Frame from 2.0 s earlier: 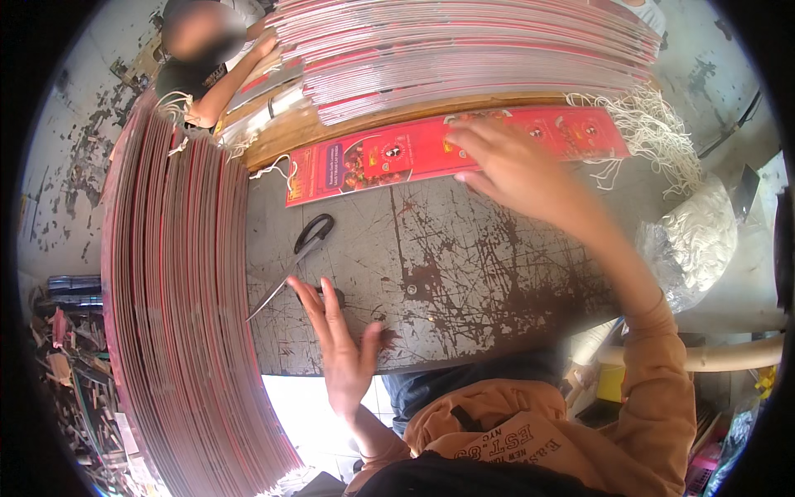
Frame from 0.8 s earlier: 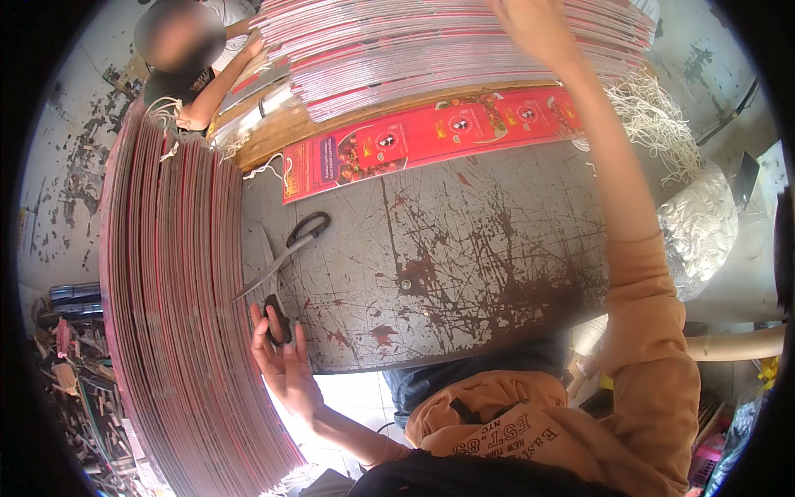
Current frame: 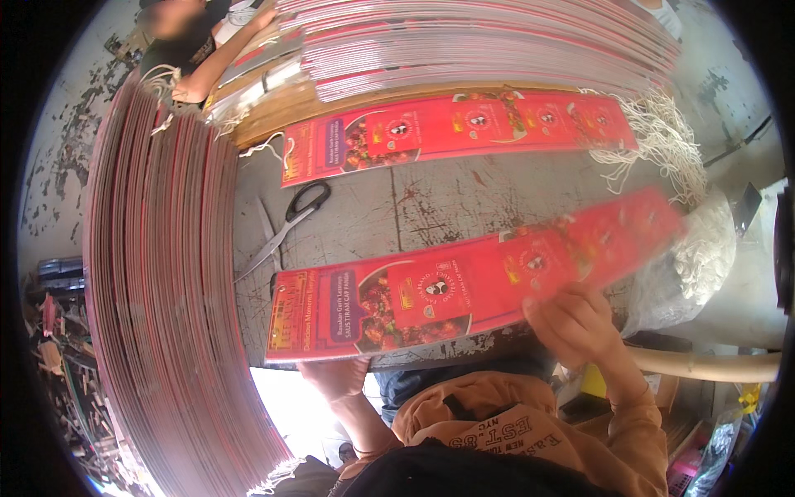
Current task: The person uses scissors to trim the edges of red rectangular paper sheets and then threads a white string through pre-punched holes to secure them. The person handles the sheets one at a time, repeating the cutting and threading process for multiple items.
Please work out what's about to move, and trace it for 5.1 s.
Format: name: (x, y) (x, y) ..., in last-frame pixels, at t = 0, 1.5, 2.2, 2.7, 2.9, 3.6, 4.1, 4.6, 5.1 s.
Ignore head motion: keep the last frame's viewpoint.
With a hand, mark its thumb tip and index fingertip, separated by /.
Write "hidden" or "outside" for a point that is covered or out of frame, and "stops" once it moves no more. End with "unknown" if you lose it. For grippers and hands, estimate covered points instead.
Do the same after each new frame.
black-handled scissors: (275, 244) (275, 244) (271, 247) (299, 264) (363, 305) (549, 298) (518, 287) (525, 295) (513, 303)
red printed sheet with eyelets: (491, 281) (533, 263) (531, 260) (531, 260) (533, 260) (531, 253) (531, 241) (537, 245) (539, 243)
white string: hidden (545, 259) (597, 261) stops
left hand: (286, 344)/(316, 303) (388, 360)/(405, 349) (295, 286)/(268, 264) (312, 312)/(292, 290) (377, 351)/(368, 349) (421, 344)/(381, 321) (423, 331)/(397, 291) (427, 331)/(419, 319) (428, 329)/(417, 319)
right hand: (537, 316)/(533, 309) (448, 358)/(440, 352) (652, 240)/(654, 227) (551, 287)/(548, 277) (468, 351)/(450, 335) (543, 295)/(524, 276) (523, 277)/(499, 279) (500, 301)/(520, 275) (486, 307)/(499, 286)

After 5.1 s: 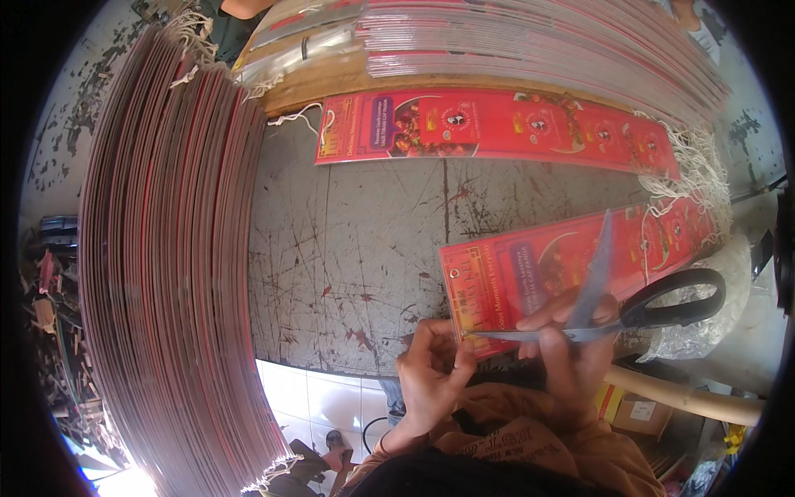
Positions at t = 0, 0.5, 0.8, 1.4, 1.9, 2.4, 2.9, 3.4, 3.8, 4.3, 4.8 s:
black-handled scissors: (578, 333) (525, 326) (500, 298) (558, 298) (559, 309) (559, 307) (549, 318) (526, 313) (516, 297) (551, 301) (546, 298)
left hand: (465, 340)/(454, 329) (462, 335)/(449, 318) (460, 338)/(453, 328) (466, 337)/(452, 325) (462, 333)/(447, 326) (464, 335)/(449, 326) (450, 330)/(442, 323) (451, 333)/(444, 327) (451, 331)/(445, 318) (450, 330)/(446, 320) (458, 331)/(446, 320)
right hand: (544, 331)/(561, 311) (492, 329)/(499, 315) (475, 316)/(480, 290) (519, 306)/(522, 299) (516, 312)/(509, 311) (518, 315)/(516, 309) (498, 322)/(494, 314) (479, 326)/(476, 319) (480, 313)/(485, 299) (504, 306)/(510, 294) (506, 301)/(514, 285)

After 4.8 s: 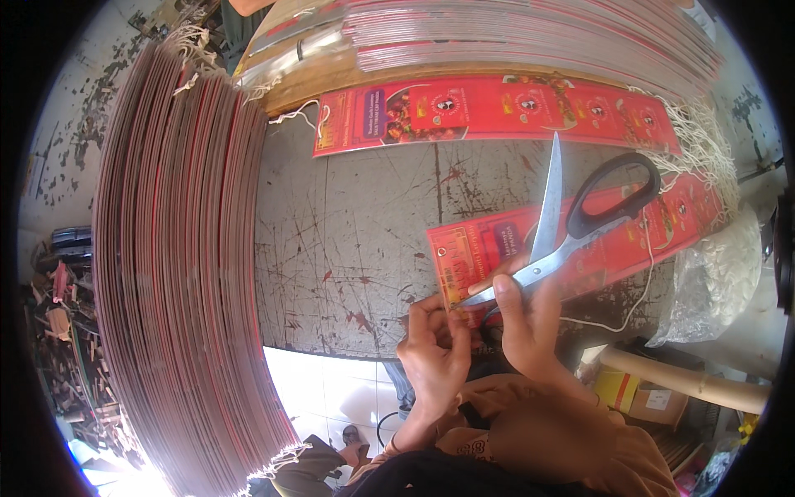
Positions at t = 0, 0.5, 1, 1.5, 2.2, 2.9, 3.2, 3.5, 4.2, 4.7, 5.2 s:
black-handled scissors: (538, 271) (551, 259) (545, 275) (545, 279) (604, 304) (615, 347) (606, 344) (587, 376) (584, 379) (545, 410) (558, 388)
red printed sheet with eyelets: (579, 242) (580, 240) (579, 241) (578, 240) (588, 267) (590, 254) (590, 253) (588, 251) (590, 253) stops
left hand: (457, 312)/(445, 301) (453, 311)/(449, 301) (456, 314)/(444, 303) (455, 314)/(443, 304) (458, 318)/(478, 316) (462, 326)/(483, 312) (473, 333)/(493, 318) (477, 333)/(494, 317) (476, 338)/(491, 320) stops
right hand: (500, 277)/(508, 262) (516, 270)/(524, 252) (502, 283)/(511, 267) (503, 286)/(507, 281) (569, 312)/(573, 282) (530, 352)/(572, 322) (522, 355)/(535, 331) (517, 358)/(531, 351) (515, 363)/(529, 348) (499, 377)/(500, 362) (513, 355)/(506, 347)

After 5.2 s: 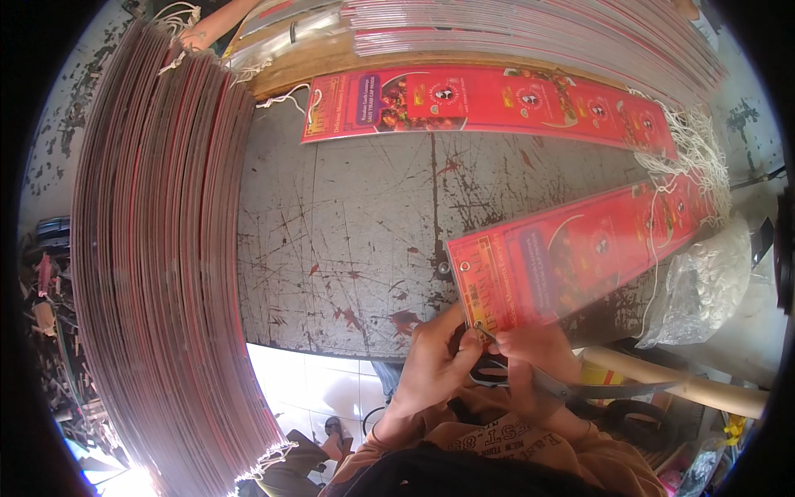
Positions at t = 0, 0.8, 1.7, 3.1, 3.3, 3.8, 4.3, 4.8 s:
black-handled scissors: (555, 389) (590, 361) (588, 359) (599, 333) (605, 332) (594, 351) (591, 344) (588, 343)
right hand: (509, 355)/(503, 347) (526, 343)/(519, 333) (524, 341)/(516, 331) (536, 321)/(528, 310) (544, 321)/(533, 313) (524, 336)/(518, 323) (524, 331)/(518, 318) (522, 328)/(516, 320)

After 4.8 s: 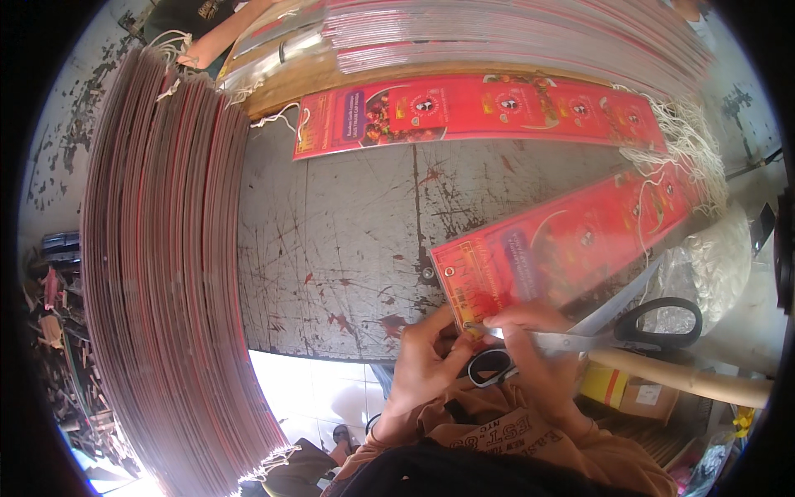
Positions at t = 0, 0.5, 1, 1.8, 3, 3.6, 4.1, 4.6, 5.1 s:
black-handled scissors: (573, 342) (581, 332) (569, 337) (576, 321) (534, 328) (519, 315) (469, 297) (539, 289) (554, 299)
left hand: (467, 335)/(478, 308) (467, 337)/(473, 313) (471, 340)/(468, 310) (468, 337)/(456, 298) (465, 335)/(448, 300) (466, 333)/(459, 303) (462, 330)/(459, 309) stops
right hand: (506, 328)/(499, 321) (513, 323)/(503, 313) (505, 328)/(498, 315) (506, 315)/(496, 304) (482, 318)/(469, 310) (476, 315)/(485, 315) (458, 313)/(470, 298) (488, 310)/(494, 310) (497, 309)/(506, 313)

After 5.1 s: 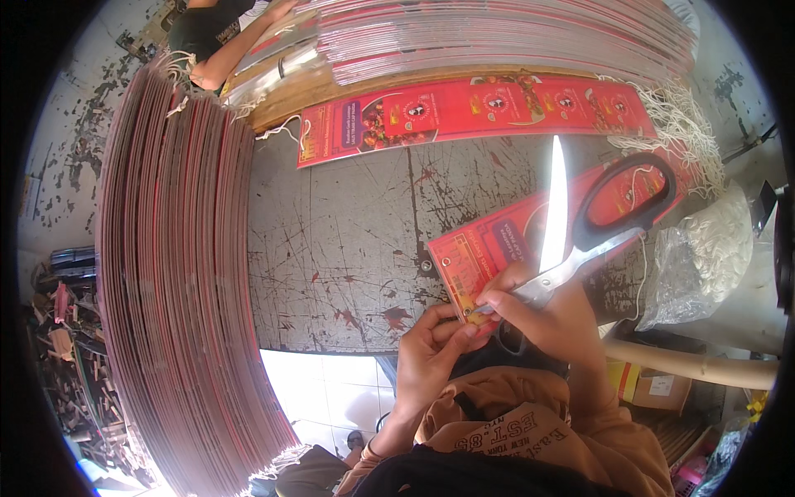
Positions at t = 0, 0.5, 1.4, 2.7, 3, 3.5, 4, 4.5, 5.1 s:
black-handled scissors: (547, 283) (523, 294) (572, 281) (578, 277) (552, 239) (542, 240) (519, 252) (504, 249) (490, 249)
red printed sheet with eyelets: (570, 231) (570, 232) (571, 230) (570, 245) (575, 240) (578, 239) (578, 244) stops
left hand: (468, 326)/(460, 303) (470, 327)/(462, 310) (465, 328)/(467, 310) (451, 316)/(450, 295) (459, 300)/(457, 280) (461, 304)/(458, 287) (463, 303)/(459, 288) (455, 304)/(452, 283) (454, 300)/(452, 281)
right hand: (491, 296)/(501, 300) (477, 308)/(490, 303) (508, 292)/(506, 299) (519, 295)/(510, 301) (495, 256)/(495, 266) (485, 252)/(489, 263) (471, 265)/(486, 272) (461, 267)/(474, 269) (460, 263)/(467, 266)

